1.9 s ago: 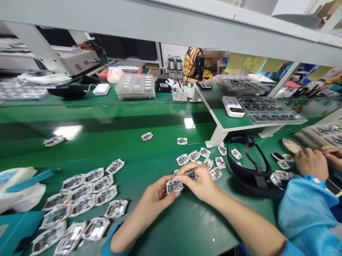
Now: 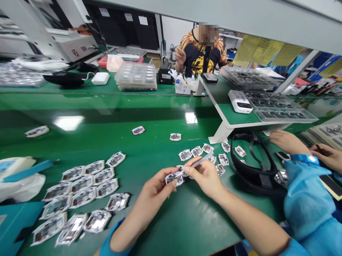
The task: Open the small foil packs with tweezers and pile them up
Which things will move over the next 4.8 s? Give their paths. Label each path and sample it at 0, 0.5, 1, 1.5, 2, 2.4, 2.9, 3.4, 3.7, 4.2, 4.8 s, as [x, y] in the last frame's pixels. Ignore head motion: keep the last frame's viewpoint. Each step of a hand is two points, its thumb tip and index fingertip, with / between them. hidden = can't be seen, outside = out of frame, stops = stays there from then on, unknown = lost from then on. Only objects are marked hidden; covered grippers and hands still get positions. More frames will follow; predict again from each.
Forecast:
metal tweezers: [200, 161] [200, 162] [199, 164] [195, 168] [197, 166] [198, 163] [198, 163] [197, 164] [196, 165] [195, 167] [198, 166]
small silver-white foil pack: [175, 178] [175, 179] [175, 178] [172, 179] [175, 179] [176, 179] [177, 179] [177, 180] [177, 181] [164, 175] hidden
left hand: [180, 180]/[179, 170] [180, 180]/[179, 171] [179, 179]/[178, 170] [175, 173]/[177, 171] [172, 171]/[179, 169] [175, 174]/[180, 170] [175, 178]/[180, 170] [177, 181]/[180, 171] [177, 182]/[180, 172] [173, 179]/[171, 164] [138, 152]/[135, 144]

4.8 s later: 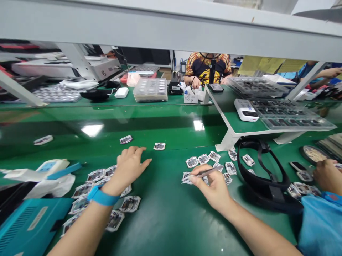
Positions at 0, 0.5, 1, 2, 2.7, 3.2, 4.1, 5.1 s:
metal tweezers: [204, 173] [207, 170] [210, 169] [201, 170] [201, 173] [202, 171] [202, 172] [200, 173]
small silver-white foil pack: [159, 146] [159, 146] [167, 156] [172, 182] [175, 181] [178, 182] [178, 180] [182, 182]
left hand: [150, 157]/[148, 150] [165, 147]/[162, 143] [168, 154]/[169, 151] [182, 185]/[184, 176] [183, 183]/[184, 177] [185, 186]/[185, 178] [184, 184]/[184, 177] [180, 180]/[184, 177]
right hand: [191, 177]/[191, 176] [192, 175]/[192, 175] [195, 171]/[195, 170] [188, 175]/[190, 176] [188, 178]/[188, 178] [188, 176]/[190, 177] [188, 176]/[189, 176] [186, 179]/[187, 178]

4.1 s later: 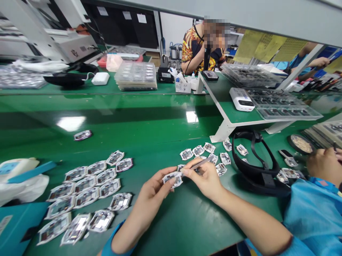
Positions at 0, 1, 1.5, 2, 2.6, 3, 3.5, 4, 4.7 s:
metal tweezers: [197, 165] [195, 166] [196, 165] [196, 165] [196, 164] [196, 164] [196, 166] [195, 166] [203, 177]
small silver-white foil pack: [173, 179] [175, 180] [177, 181] [177, 180] [177, 180] [176, 179] [175, 181] [152, 172] [127, 174]
left hand: [178, 178]/[178, 170] [174, 175]/[178, 171] [174, 176]/[180, 171] [175, 179]/[179, 172] [176, 181]/[179, 172] [177, 181]/[180, 171] [175, 177]/[180, 172] [162, 175]/[158, 166] [195, 138]/[192, 130]
right hand: [182, 170]/[184, 170] [181, 172]/[182, 172] [181, 172]/[182, 174] [183, 169]/[184, 170] [183, 169]/[184, 170] [182, 170]/[184, 170] [181, 171]/[183, 170] [184, 170]/[184, 169] [188, 177]/[188, 175]

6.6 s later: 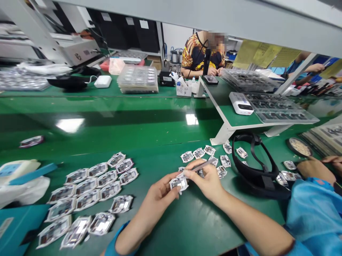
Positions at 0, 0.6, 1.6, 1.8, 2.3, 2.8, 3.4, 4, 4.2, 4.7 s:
left hand: [186, 187]/[185, 174] [184, 184]/[184, 173] [177, 176]/[181, 173] [177, 176]/[181, 172] [180, 179]/[180, 172] [181, 180]/[180, 172] [181, 180]/[180, 172] [182, 182]/[182, 173] [181, 182]/[181, 173] [180, 180]/[180, 171]
right hand: [185, 172]/[186, 170] [179, 179]/[180, 179] [184, 173]/[185, 172] [184, 174]/[184, 173] [185, 172]/[186, 171] stops

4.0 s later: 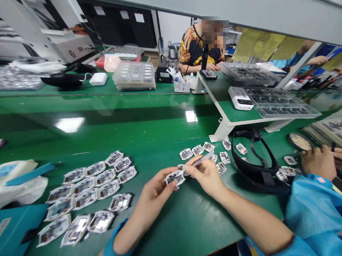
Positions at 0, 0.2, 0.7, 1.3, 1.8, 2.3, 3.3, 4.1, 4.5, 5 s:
metal tweezers: [200, 161] [200, 161] [197, 165] [196, 170] [198, 165] [204, 162] [196, 165] [197, 164] [198, 162] [197, 165]
left hand: [180, 180]/[180, 171] [179, 180]/[179, 171] [178, 177]/[178, 169] [177, 172]/[177, 170] [172, 174]/[177, 170] [177, 174]/[177, 171] [172, 174]/[177, 170] [177, 179]/[180, 172] [180, 182]/[181, 172] [177, 183]/[181, 171]
right hand: [184, 167]/[186, 167] [185, 167]/[186, 167] [184, 169]/[185, 169] [182, 173]/[181, 174] [184, 169]/[185, 169] [188, 165]/[190, 165] [181, 172]/[182, 173] stops

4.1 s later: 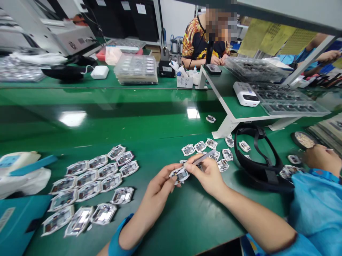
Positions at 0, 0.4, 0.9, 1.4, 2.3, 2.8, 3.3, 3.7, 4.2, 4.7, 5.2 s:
metal tweezers: [200, 159] [201, 158] [200, 160] [198, 162] [197, 164] [199, 172] [199, 164] [201, 166] [200, 163] [199, 163] [198, 166]
small silver-white foil pack: [180, 175] [180, 175] [178, 177] [178, 177] [176, 179] [173, 181] [175, 179] stops
right hand: [186, 164]/[187, 165] [186, 163]/[187, 164] [185, 165]/[186, 166] [185, 165]/[186, 164] [184, 168]/[185, 168] [184, 175]/[184, 178] [186, 167]/[186, 167] [184, 171]/[184, 172] [184, 169]/[185, 169] [186, 167]/[186, 167] [184, 170]/[184, 171]

